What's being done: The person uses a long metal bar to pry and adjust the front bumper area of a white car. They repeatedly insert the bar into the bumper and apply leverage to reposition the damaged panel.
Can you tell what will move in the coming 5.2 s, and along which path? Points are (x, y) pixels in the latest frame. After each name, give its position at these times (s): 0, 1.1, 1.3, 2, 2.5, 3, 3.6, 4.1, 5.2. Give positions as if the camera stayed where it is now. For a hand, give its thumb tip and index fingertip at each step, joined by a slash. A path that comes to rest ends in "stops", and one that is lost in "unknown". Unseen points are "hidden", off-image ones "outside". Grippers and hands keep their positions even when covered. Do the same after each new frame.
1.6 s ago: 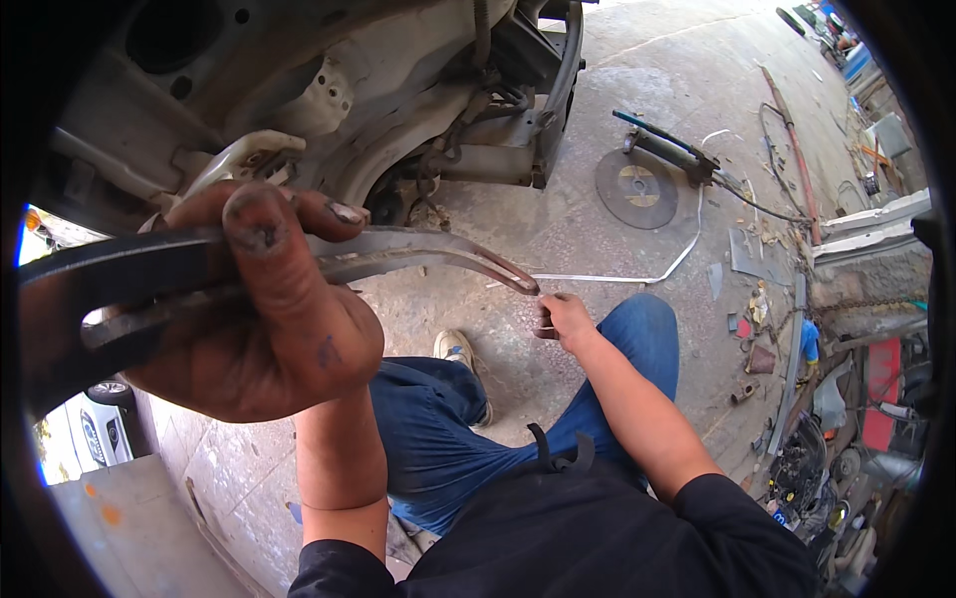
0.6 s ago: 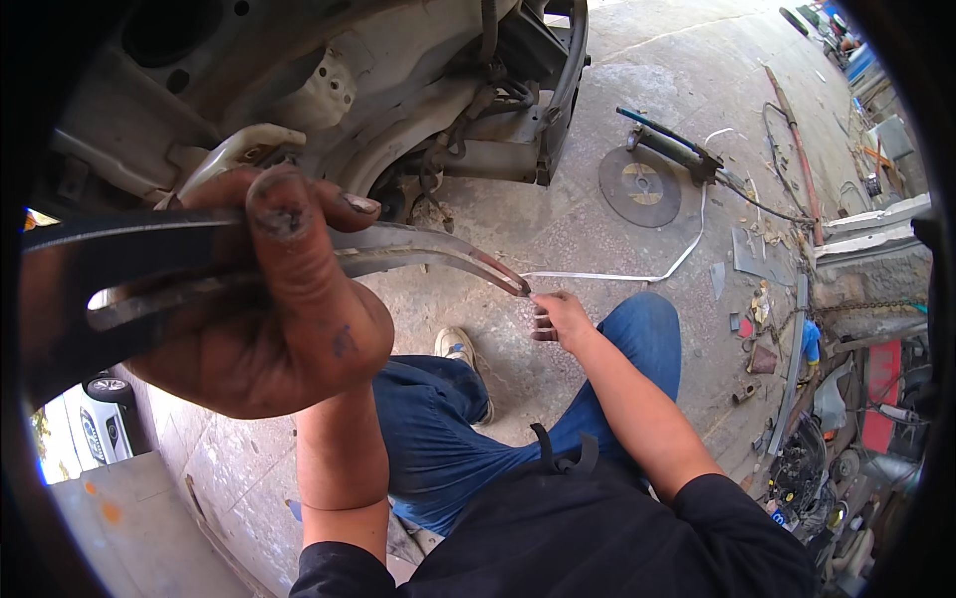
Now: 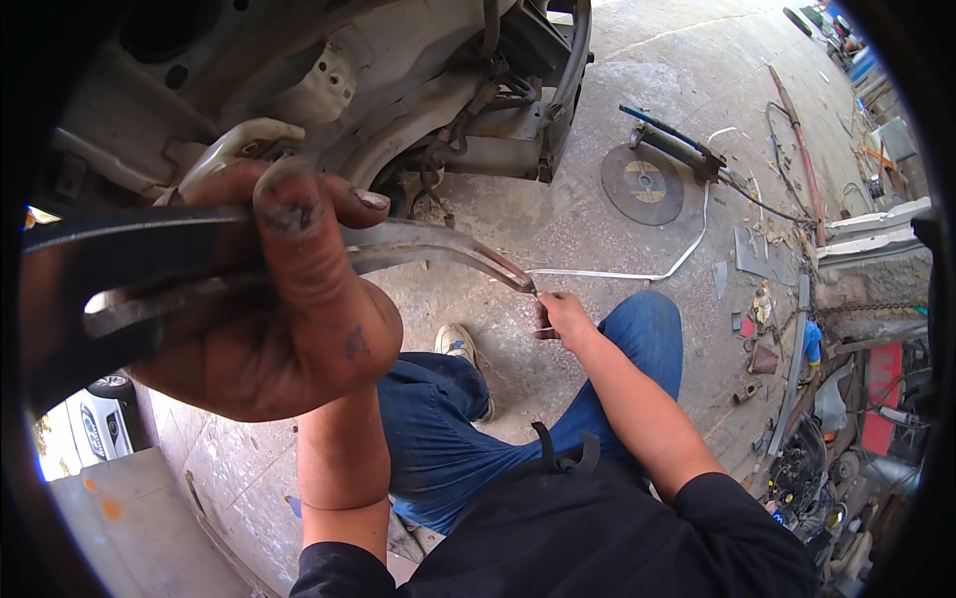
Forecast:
long slotted metal pry bar: (367, 245) (381, 238) (384, 236) (385, 238) (390, 234) (393, 234) (403, 226) (408, 230) (398, 231)
left hand: (307, 170)/(198, 156) (301, 169)/(154, 169) (318, 160)/(163, 164) (309, 171)/(182, 169) (324, 166)/(190, 157) (323, 161)/(167, 159) (329, 151)/(144, 170) (334, 154)/(141, 176) (305, 155)/(144, 175)

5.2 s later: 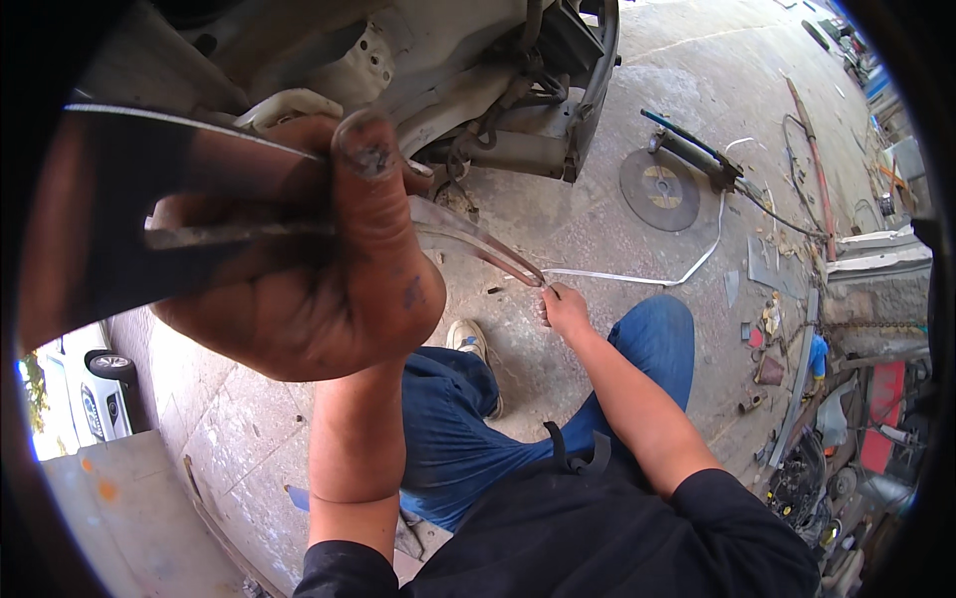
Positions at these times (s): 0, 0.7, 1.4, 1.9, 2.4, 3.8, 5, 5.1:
long slotted metal pry bar: (421, 221) (423, 232) (392, 306) (309, 232) (288, 214) (481, 141) (478, 55) (479, 55)
left hand: (363, 125)/(175, 128) (383, 120)/(225, 100) (184, 449)/(133, 446) outside/(226, 597) outside/(288, 579) (511, 474)/(475, 460) (493, 353)/(469, 347) (493, 345)/(469, 339)
right hand: (542, 289)/(543, 296) (547, 287)/(550, 293) (589, 216)/(567, 217) outside unknown

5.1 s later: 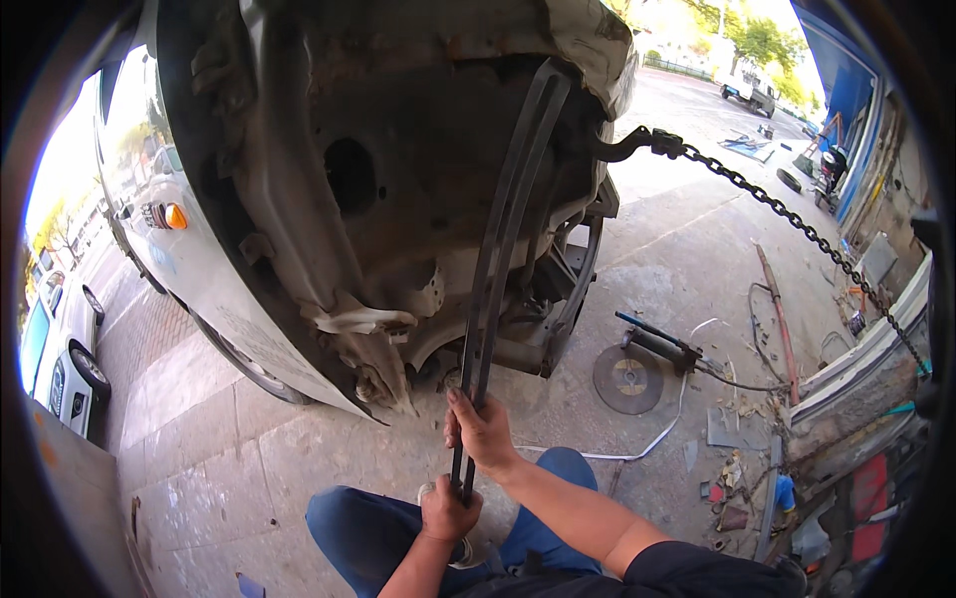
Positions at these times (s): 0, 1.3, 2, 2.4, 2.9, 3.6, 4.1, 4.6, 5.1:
long slotted metal pry bar: (493, 277) (539, 312) (571, 326) (592, 325) (602, 301) (588, 300) (570, 284) (578, 286) (585, 303)
left hand: (471, 493)/(452, 485) (547, 560)/(520, 549) (589, 565)/(570, 547) (561, 398)/(547, 370) (608, 378)/(598, 354) (592, 372)/(583, 357) (574, 359)/(567, 347) (563, 361)/(548, 355) (563, 365)/(548, 357)
right hand: (451, 390)/(451, 411) (514, 441)/(515, 457) (559, 443)/(561, 459) (589, 444)/(582, 447) (595, 454)/(587, 463) (556, 495)/(587, 470) (544, 501)/(572, 487) (534, 461)/(556, 448) (518, 440)/(535, 431)

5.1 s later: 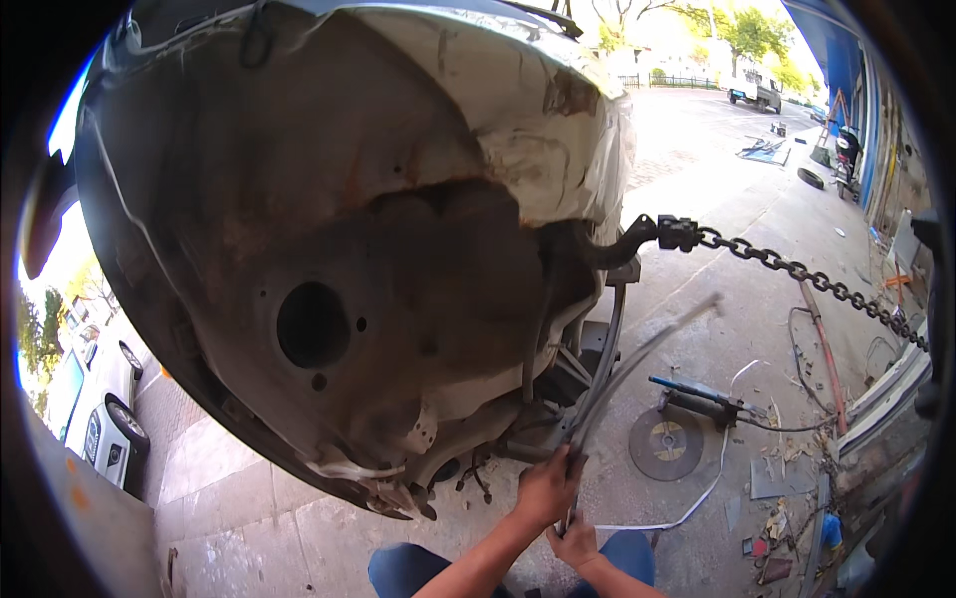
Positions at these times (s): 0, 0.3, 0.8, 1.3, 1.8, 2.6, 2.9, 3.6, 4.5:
long slotted metal pry bar: (609, 386) (540, 404) (571, 392) (581, 406) (595, 442) (590, 428) (592, 423) (579, 397) (598, 423)
left hand: (583, 463)/(568, 453) (548, 472)/(547, 474) (575, 466)/(571, 473) (587, 473)/(578, 491) (610, 480)/(611, 489) (596, 467)/(596, 484) (594, 456)/(589, 473) (584, 435)/(578, 450) (598, 475)/(594, 492)
right hand: (546, 525)/(564, 514) (551, 556)/(576, 544) (571, 589)/(596, 579) outside outside outside outside (576, 577)/(601, 564) outside

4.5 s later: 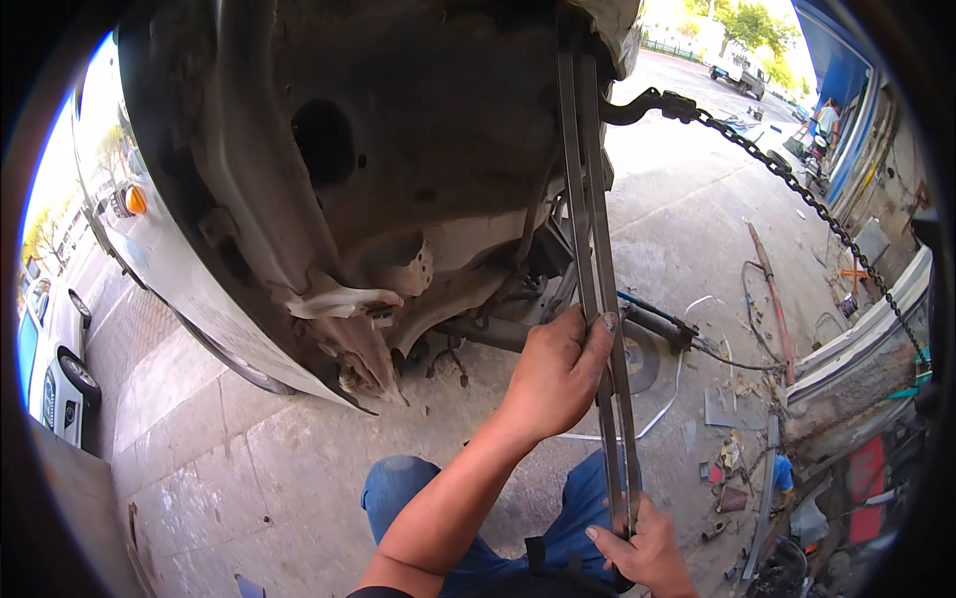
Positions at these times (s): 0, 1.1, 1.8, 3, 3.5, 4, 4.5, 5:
long slotted metal pry bar: (596, 277) (571, 263) (558, 248) (541, 247) (536, 245) (533, 245) (528, 224) (550, 263)
left hand: (607, 318)/(597, 346) (578, 308)/(566, 321) (559, 293)/(572, 318) (548, 283)/(558, 301) (543, 278)/(553, 298) (559, 328)/(533, 307) (548, 303)/(517, 262) (577, 357)/(553, 324)
right hand: (590, 532)/(614, 512) (551, 491)/(574, 483) (535, 460)/(557, 457) (526, 468)/(539, 477) (523, 456)/(535, 463) (524, 447)/(539, 439) (519, 402)/(530, 399) (544, 485)/(561, 477)

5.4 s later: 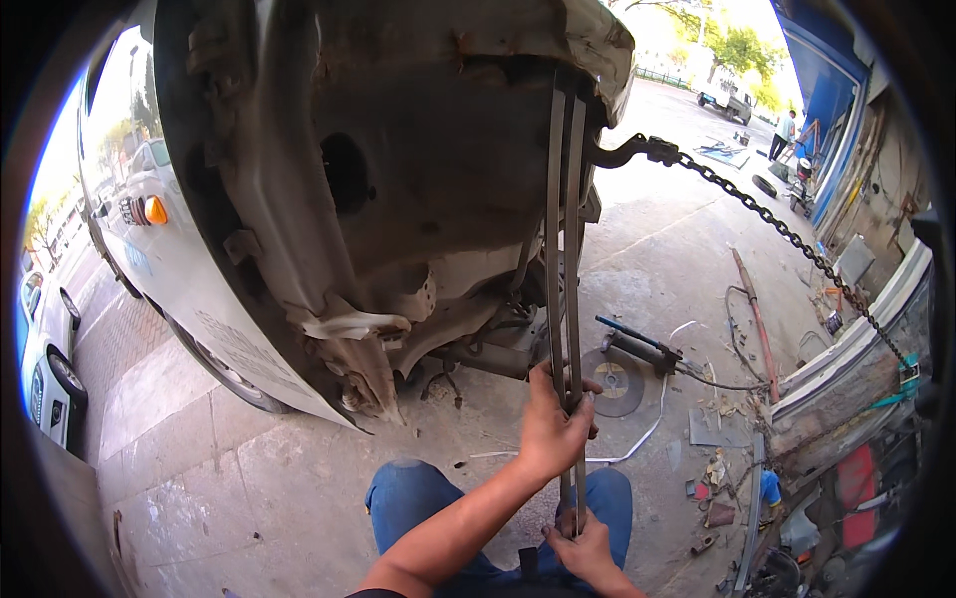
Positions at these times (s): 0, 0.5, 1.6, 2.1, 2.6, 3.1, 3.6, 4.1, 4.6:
long slotted metal pry bar: (563, 299) (553, 301) (568, 307) (557, 290) (532, 271) (518, 250) (520, 268) (519, 274) (502, 265)
left hand: (585, 400)/(563, 366) (578, 399)/(557, 371) (584, 404)/(557, 373) (562, 386)/(537, 359) (542, 357)/(510, 331) (531, 322)/(494, 291) (539, 348)/(518, 326) (541, 360)/(519, 334) (434, 308)/(410, 278)
right hand: (544, 529)/(560, 525) (543, 526)/(557, 522) (535, 538)/(550, 542) (513, 513)/(527, 519) (496, 475)/(504, 473) (491, 422)/(498, 416) (505, 458)/(518, 455) (546, 431)/(515, 452) (533, 420)/(511, 435)

